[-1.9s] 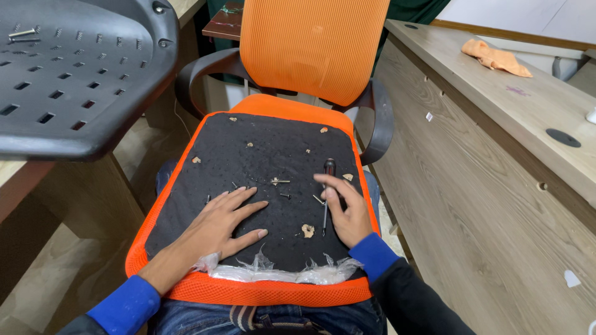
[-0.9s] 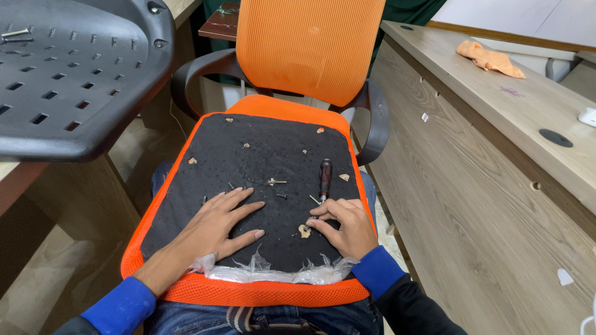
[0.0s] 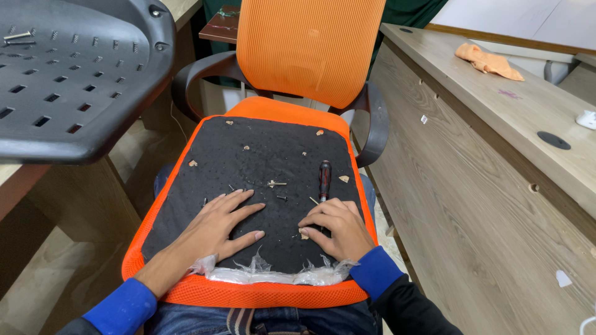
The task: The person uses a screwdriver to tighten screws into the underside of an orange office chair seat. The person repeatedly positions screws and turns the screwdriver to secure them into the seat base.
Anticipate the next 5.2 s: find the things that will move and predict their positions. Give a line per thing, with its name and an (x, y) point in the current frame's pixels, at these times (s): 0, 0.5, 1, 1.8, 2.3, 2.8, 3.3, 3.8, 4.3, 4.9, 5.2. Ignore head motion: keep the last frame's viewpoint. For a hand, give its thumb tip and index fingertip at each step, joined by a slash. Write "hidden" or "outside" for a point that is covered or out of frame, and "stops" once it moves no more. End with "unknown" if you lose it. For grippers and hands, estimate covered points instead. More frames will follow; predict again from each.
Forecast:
red and black screwdriver: (324, 191) (324, 191) (324, 191) (329, 191) (325, 192) (331, 183) (352, 187) (349, 189) (347, 191) (341, 193) (338, 192)
left hand: (260, 238)/(260, 207) (260, 236)/(261, 206) (261, 233)/(264, 206) (302, 268)/(301, 234) (299, 267)/(302, 233) (316, 239)/(315, 219) (306, 238)/(308, 228) (303, 236)/(307, 228) (302, 235)/(305, 226) (302, 234)/(306, 225) (307, 236)/(304, 223)
right hand: (303, 233)/(303, 227) (305, 234)/(309, 215) (315, 211)/(324, 195) (324, 201)/(336, 195) (327, 199)/(336, 201) (335, 193)/(342, 193) (344, 192)/(338, 176) (345, 191)/(342, 179) (338, 196)/(339, 183) (332, 199)/(332, 186) (337, 195)/(323, 181)

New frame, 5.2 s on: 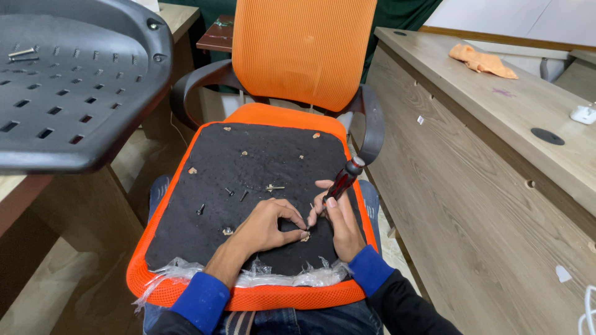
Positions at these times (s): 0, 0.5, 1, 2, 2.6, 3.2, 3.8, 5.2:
red and black screwdriver: (333, 194) (326, 193) (327, 191) (321, 197) (325, 194) (325, 195) (331, 193) (342, 199)
left hand: (305, 238)/(302, 226) (307, 235)/(302, 224) (306, 235)/(302, 224) (309, 236)/(302, 226) (307, 231)/(303, 226) (310, 229)/(307, 220) (308, 233)/(304, 225) (311, 241)/(302, 205)
right hand: (333, 197)/(319, 183) (311, 200)/(309, 195) (318, 195)/(311, 193) (311, 203)/(309, 199) (320, 200)/(307, 198) (314, 203)/(310, 193) (324, 200)/(319, 182) (331, 193)/(326, 194)

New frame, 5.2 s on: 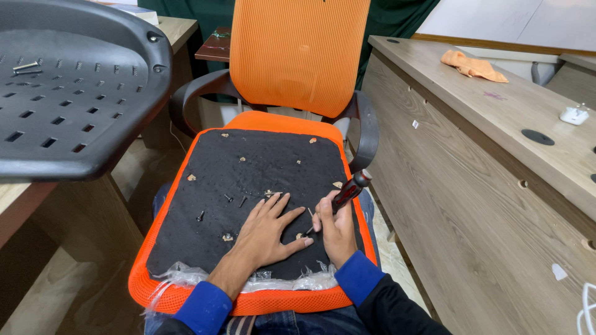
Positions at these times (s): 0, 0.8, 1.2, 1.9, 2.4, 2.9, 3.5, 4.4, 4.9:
left hand: (309, 245)/(299, 210) (308, 245)/(300, 211) (307, 245)/(299, 211) (307, 244)/(299, 211) (307, 243)/(300, 211) (307, 243)/(299, 210) (307, 243)/(299, 211) (309, 242)/(302, 209) (305, 242)/(301, 230)
right hand: (326, 197)/(322, 198) (338, 195)/(319, 192) (346, 195)/(323, 184) (335, 197)/(324, 191) (342, 198)/(326, 184) (345, 197)/(333, 183) (342, 199)/(326, 185) (328, 196)/(321, 195) (316, 193)/(313, 190)

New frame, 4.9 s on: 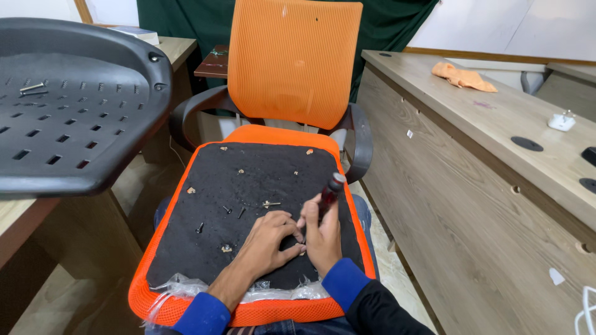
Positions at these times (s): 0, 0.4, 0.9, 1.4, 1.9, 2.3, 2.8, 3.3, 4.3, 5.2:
red and black screwdriver: (324, 206) (311, 199) (316, 199) (317, 201) (316, 202) (313, 199) (316, 201) (323, 204) (329, 205) (325, 210)
left hand: (303, 252)/(298, 240) (303, 250)/(296, 242) (301, 251)/(297, 242) (302, 252)/(297, 242) (302, 252)/(297, 241) (306, 247)/(301, 234) (309, 242)/(304, 239) stops

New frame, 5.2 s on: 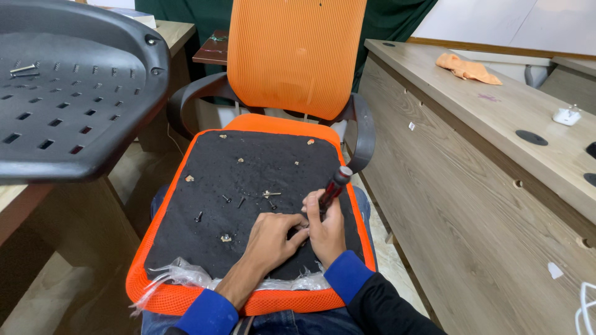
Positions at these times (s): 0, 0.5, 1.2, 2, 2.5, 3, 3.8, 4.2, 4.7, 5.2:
red and black screwdriver: (326, 200) (324, 201) (320, 192) (330, 196) (324, 192) (324, 191) (316, 192) stops

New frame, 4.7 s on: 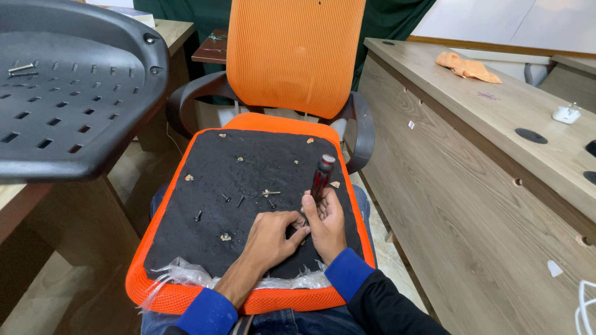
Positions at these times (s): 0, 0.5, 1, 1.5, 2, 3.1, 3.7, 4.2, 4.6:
red and black screwdriver: (317, 191) (314, 191) (315, 191) (312, 191) (317, 195) (326, 200) (316, 191) (311, 188) (316, 192)

